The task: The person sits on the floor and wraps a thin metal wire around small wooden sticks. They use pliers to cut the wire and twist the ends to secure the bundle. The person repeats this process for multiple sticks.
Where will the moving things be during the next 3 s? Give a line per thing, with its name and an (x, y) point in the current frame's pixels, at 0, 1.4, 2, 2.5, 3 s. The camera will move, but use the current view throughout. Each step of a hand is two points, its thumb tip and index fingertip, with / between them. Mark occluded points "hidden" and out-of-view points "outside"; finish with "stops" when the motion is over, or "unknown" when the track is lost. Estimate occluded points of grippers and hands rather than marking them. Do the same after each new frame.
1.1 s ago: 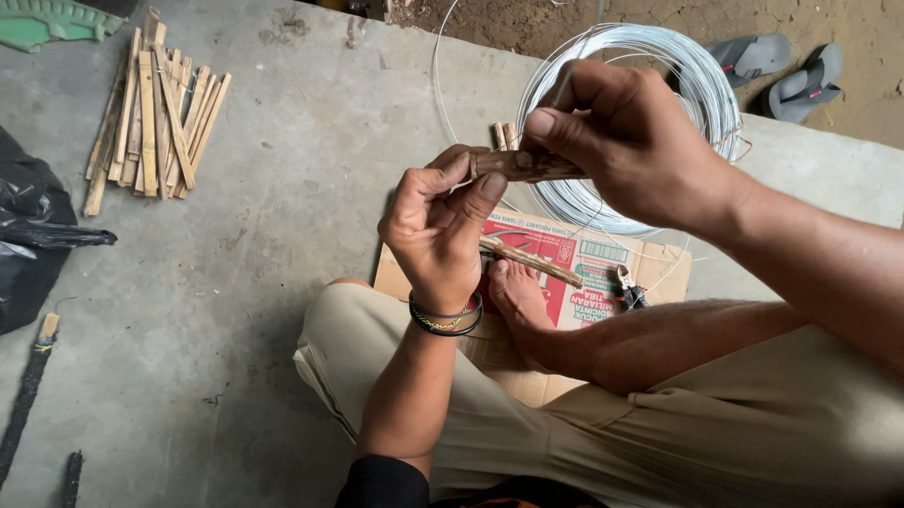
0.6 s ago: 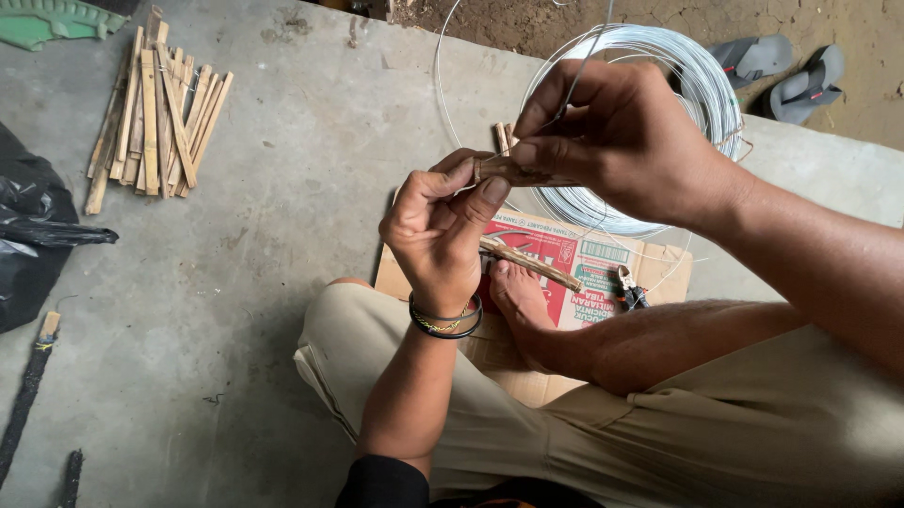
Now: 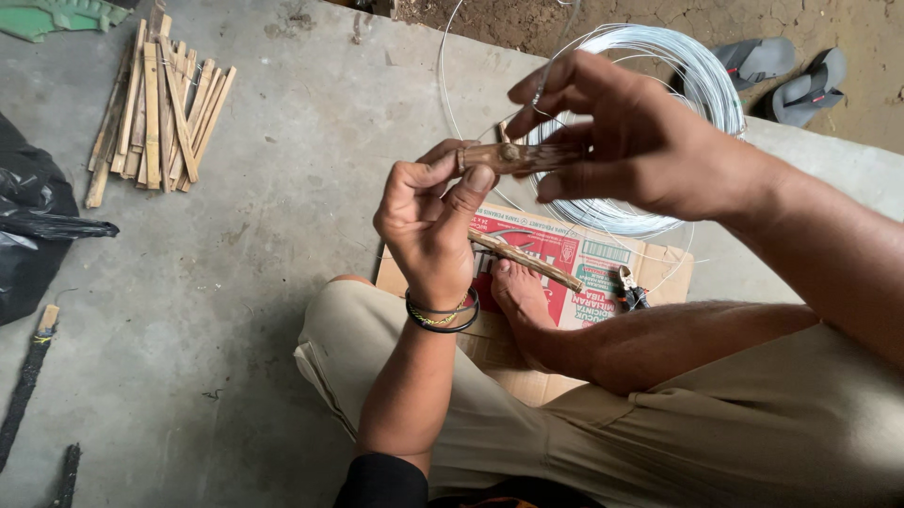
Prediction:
short brown wooden stick: (514, 158) (549, 186) (553, 196) (551, 195) (548, 189)
thin metal wire piece with hooked end: (551, 63) (637, 104) (660, 101) (670, 107) (656, 86)
left hand: (483, 173)/(457, 176) (520, 201)/(499, 192) (536, 211)/(510, 205) (530, 206)/(509, 202) (515, 203)/(501, 189)
right hand: (550, 172)/(524, 117) (537, 162)/(522, 173) (546, 182)/(548, 187) (536, 185)/(539, 180) (537, 176)/(541, 176)

